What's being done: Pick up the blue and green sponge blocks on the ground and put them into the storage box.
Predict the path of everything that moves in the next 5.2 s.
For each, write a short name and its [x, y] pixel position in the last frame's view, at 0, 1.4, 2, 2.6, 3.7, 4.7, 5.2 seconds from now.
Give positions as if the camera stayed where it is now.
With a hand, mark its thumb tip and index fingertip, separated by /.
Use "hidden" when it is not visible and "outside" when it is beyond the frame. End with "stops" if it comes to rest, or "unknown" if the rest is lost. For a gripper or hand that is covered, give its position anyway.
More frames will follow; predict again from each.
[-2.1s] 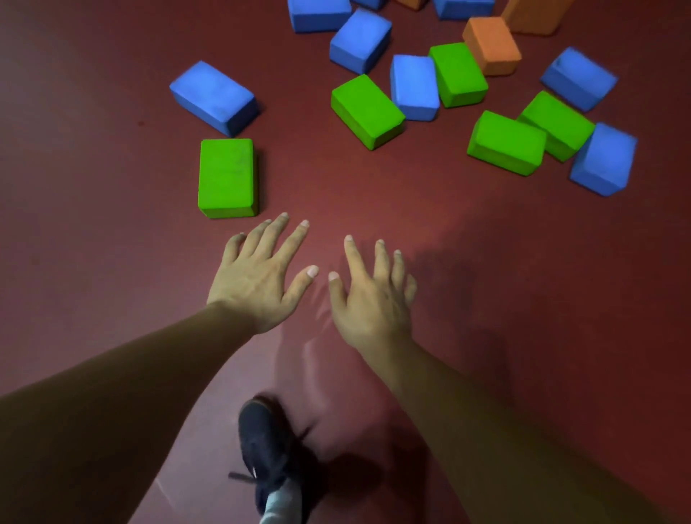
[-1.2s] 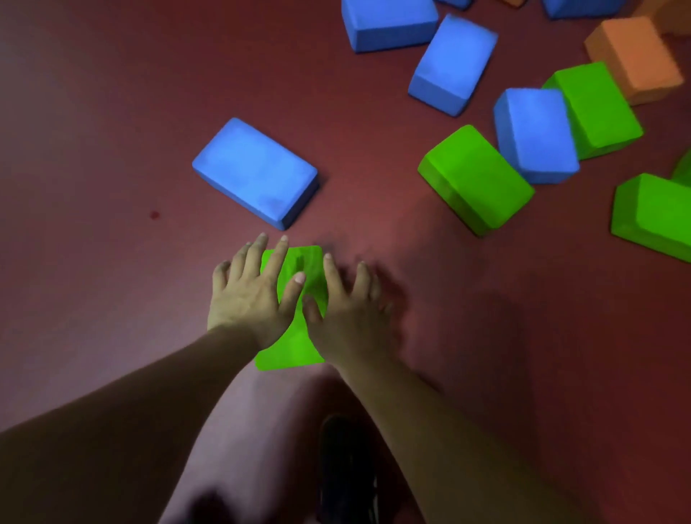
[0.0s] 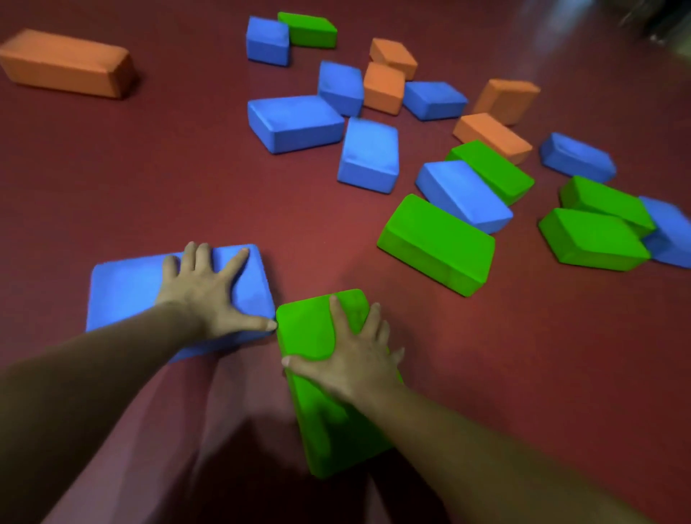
green sponge block: [340, 378] outside hidden hidden hidden hidden hidden
blue sponge block: [178, 300] outside hidden hidden hidden hidden hidden
left hand: [276, 326]/[246, 251] outside unknown
right hand: [285, 362]/[338, 297] outside unknown

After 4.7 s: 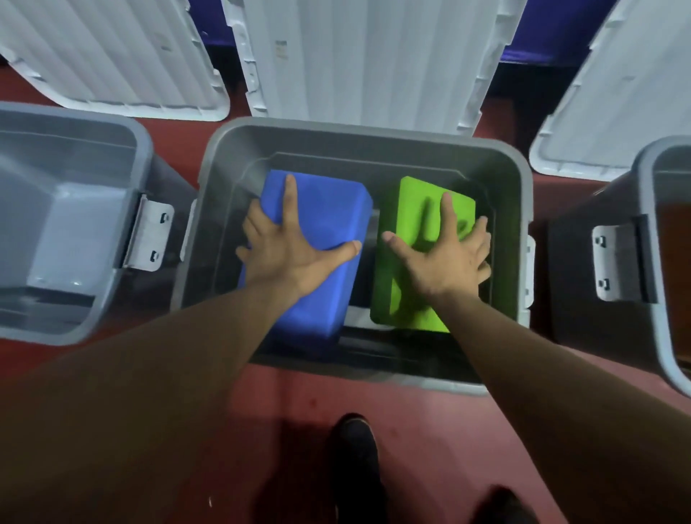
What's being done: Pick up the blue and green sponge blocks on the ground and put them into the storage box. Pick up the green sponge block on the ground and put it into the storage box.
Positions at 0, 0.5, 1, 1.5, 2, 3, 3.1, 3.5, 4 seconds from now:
green sponge block: [423, 254] [372, 302] [372, 302] [372, 302] hidden hidden hidden hidden hidden
blue sponge block: [308, 257] [371, 262] [424, 249] [424, 249] hidden hidden hidden hidden hidden
left hand: [358, 243]/[285, 175] [437, 245]/[361, 185] [415, 227]/[370, 196] [229, 375]/[193, 344] outside unknown
right hand: [384, 232]/[448, 194] [468, 251]/[484, 219] [439, 236]/[449, 199] [279, 344]/[276, 298] outside outside outside outside outside

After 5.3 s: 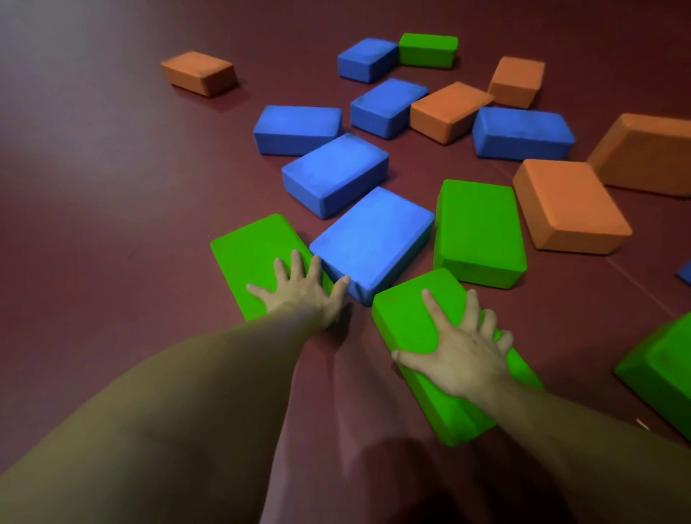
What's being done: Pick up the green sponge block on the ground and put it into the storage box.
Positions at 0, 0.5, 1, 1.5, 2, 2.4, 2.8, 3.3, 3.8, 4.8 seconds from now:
green sponge block: [453, 354] [454, 357] [455, 358] [457, 357] [458, 357] [482, 356] outside hidden hidden hidden
green sponge block: [268, 265] [279, 295] [281, 302] [283, 306] [271, 308] [286, 274] [458, 339] hidden hidden hidden
left hand: [349, 275]/[317, 256] [337, 279]/[299, 252] [338, 305]/[292, 270] [346, 289]/[278, 256] [323, 302]/[277, 252] [339, 286]/[295, 222] [531, 432]/[471, 269] unknown
right hand: [393, 352]/[430, 287] [392, 354]/[430, 286] [393, 354]/[430, 286] [394, 352]/[432, 285] [394, 350]/[432, 283] [414, 348]/[456, 282] [596, 464]/outside unknown

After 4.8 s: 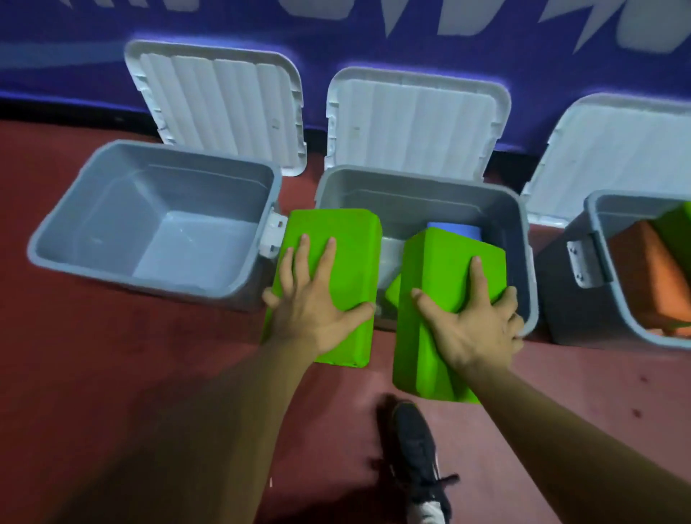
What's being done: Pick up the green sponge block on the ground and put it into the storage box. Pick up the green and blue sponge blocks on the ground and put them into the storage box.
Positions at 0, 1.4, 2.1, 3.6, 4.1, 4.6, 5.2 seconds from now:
green sponge block: [449, 316] [361, 271] stops
left hand: [373, 307]/[331, 236] [45, 479]/[25, 449] unknown
right hand: [416, 291]/[482, 258] [96, 439]/[118, 364] unknown

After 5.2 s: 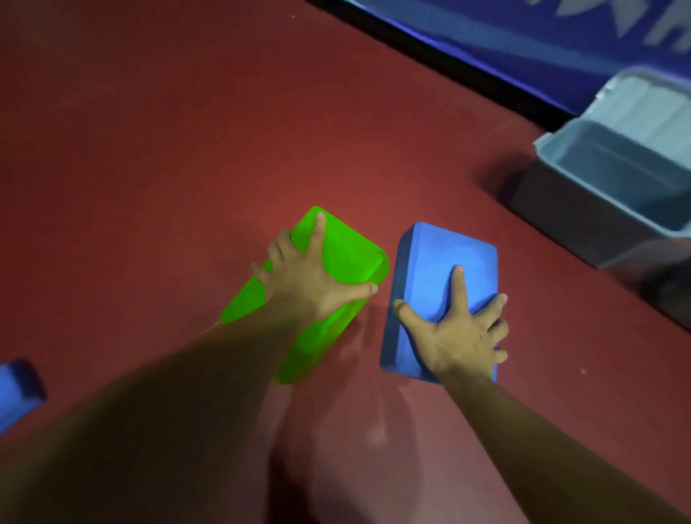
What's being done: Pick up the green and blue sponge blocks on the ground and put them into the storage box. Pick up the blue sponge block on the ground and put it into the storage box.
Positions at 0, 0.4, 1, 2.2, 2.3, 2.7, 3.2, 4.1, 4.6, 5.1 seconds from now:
green sponge block: [308, 294] [622, 322] outside outside outside outside hidden hidden hidden hidden
blue sponge block: [441, 303] outside outside outside outside outside hidden hidden hidden hidden
left hand: [378, 287]/[317, 211] outside/[688, 239] outside outside outside outside/[646, 205] [388, 417]/[330, 403] outside outside outside
right hand: [395, 302]/[459, 265] outside outside outside outside outside [404, 408]/[388, 347] outside outside outside

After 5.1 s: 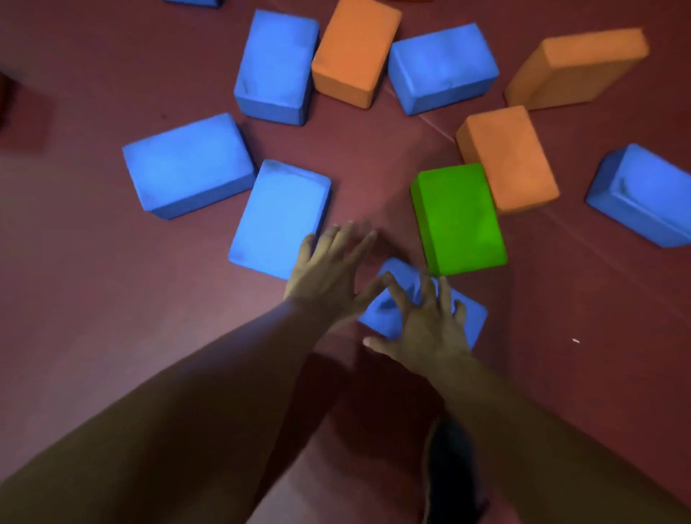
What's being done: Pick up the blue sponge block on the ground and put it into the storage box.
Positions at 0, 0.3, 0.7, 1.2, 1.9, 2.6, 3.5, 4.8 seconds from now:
blue sponge block: [423, 308] [423, 309] [392, 304] [380, 296] [375, 283] [410, 326] outside hidden
blue sponge block: [280, 219] [280, 219] [280, 219] [283, 222] [283, 220] [315, 253] outside outside
left hand: [384, 276]/[367, 237] [378, 296]/[370, 263] [366, 241]/[362, 200] [311, 240]/[300, 200] [323, 242]/[290, 189] [365, 287]/[334, 215] unknown
right hand: [363, 340]/[389, 272] [366, 344]/[377, 281] [344, 286]/[369, 237] [337, 295]/[379, 246] [331, 272]/[369, 234] [377, 304]/[439, 275] unknown

